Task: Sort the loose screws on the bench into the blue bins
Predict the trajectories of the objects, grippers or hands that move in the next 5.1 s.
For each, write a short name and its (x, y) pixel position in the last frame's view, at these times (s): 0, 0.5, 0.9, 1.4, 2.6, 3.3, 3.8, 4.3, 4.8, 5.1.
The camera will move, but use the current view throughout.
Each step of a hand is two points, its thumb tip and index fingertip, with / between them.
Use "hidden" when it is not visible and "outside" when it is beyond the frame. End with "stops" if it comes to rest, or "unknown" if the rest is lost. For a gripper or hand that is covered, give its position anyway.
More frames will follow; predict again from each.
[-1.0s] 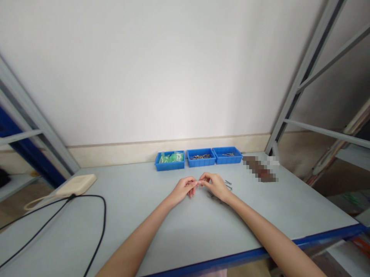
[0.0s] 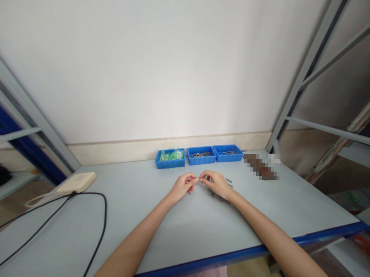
small silver screw: hidden hidden hidden hidden (218, 174) (196, 179) stops
right hand: (200, 180)/(199, 180) (201, 179)/(199, 179) (201, 179)/(199, 179) (201, 181)/(201, 185) (220, 173)/(219, 173) (199, 180)/(199, 180) (199, 179)/(200, 184) stops

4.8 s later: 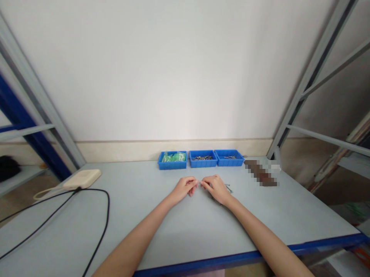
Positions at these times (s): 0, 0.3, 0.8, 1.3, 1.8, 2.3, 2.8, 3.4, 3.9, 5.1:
small silver screw: hidden hidden hidden hidden hidden (226, 184) (225, 184) (197, 180) stops
right hand: (201, 183)/(201, 189) (201, 183)/(201, 187) (201, 183)/(202, 189) (201, 182)/(201, 185) (202, 184)/(201, 185) (227, 148)/(229, 148) (228, 183)/(229, 184) (197, 180)/(197, 181) (199, 182)/(200, 182) (200, 180)/(200, 184)

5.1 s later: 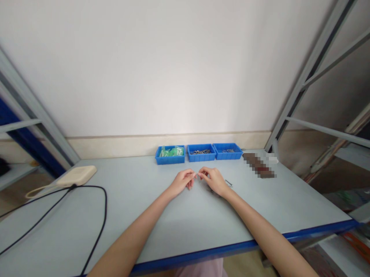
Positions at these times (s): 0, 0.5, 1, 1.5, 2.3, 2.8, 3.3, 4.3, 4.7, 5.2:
small silver screw: hidden hidden hidden hidden hidden hidden hidden (222, 184) (223, 185) (207, 172)
right hand: (198, 174)/(198, 178) (199, 174)/(198, 176) (200, 180)/(200, 182) (225, 151)/(228, 149) (203, 172)/(202, 174) (199, 174)/(198, 177) (197, 172)/(198, 176) (227, 147)/(229, 145) (227, 189)/(226, 187) (210, 172)/(208, 171)

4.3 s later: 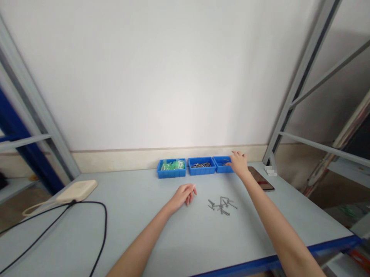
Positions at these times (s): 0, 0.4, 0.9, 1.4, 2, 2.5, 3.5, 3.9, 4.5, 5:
small silver screw: (224, 198) (225, 199) (209, 186) (198, 191) (199, 190) (200, 189) (199, 188) (199, 188) (199, 189) hidden
left hand: (195, 184)/(196, 194) (197, 184)/(197, 195) (198, 187)/(198, 194) (200, 190)/(196, 197) (199, 190)/(197, 193) (200, 190)/(198, 193) (199, 187)/(196, 195) (200, 188)/(198, 191) (199, 188)/(198, 190) (193, 180)/(195, 192)
right hand: (228, 160)/(229, 158) (229, 204)/(228, 201) (211, 186)/(210, 185) (199, 193)/(201, 193) (201, 190)/(200, 193) (201, 188)/(201, 191) (200, 187)/(201, 196) (201, 188)/(201, 195) (200, 188)/(201, 192) (220, 157)/(222, 162)

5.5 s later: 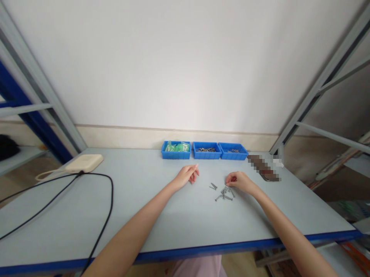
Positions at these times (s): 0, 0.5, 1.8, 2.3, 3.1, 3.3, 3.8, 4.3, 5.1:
small silver screw: (227, 185) (200, 165) (203, 169) (203, 170) (204, 173) (215, 162) hidden hidden hidden
small silver screw: (214, 185) (214, 185) (214, 185) (214, 185) (214, 185) (214, 185) (214, 185) (214, 185) (204, 170)
left hand: (198, 165)/(198, 175) (200, 167)/(199, 176) (203, 169)/(200, 175) (202, 170)/(200, 176) (204, 173)/(200, 178) (201, 168)/(200, 177) (201, 168)/(200, 177) (201, 169)/(200, 176) (200, 172)/(199, 176)
right hand: (227, 186)/(226, 186) (204, 167)/(200, 165) (203, 169)/(204, 177) (203, 170)/(204, 177) (204, 174)/(203, 177) (215, 160)/(214, 164) (217, 179)/(220, 177) (214, 176)/(214, 177) (203, 172)/(201, 169)

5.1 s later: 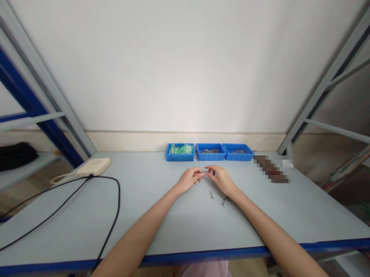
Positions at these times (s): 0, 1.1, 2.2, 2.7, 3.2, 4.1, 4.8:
small silver screw: (212, 195) (212, 195) (212, 195) (209, 194) (204, 176) (210, 171) (208, 171)
right hand: (207, 174)/(204, 171) (208, 173)/(207, 178) (235, 146)/(236, 143) (208, 194)/(211, 193) (205, 176)/(207, 178) (207, 174)/(207, 179) (208, 173)/(208, 181)

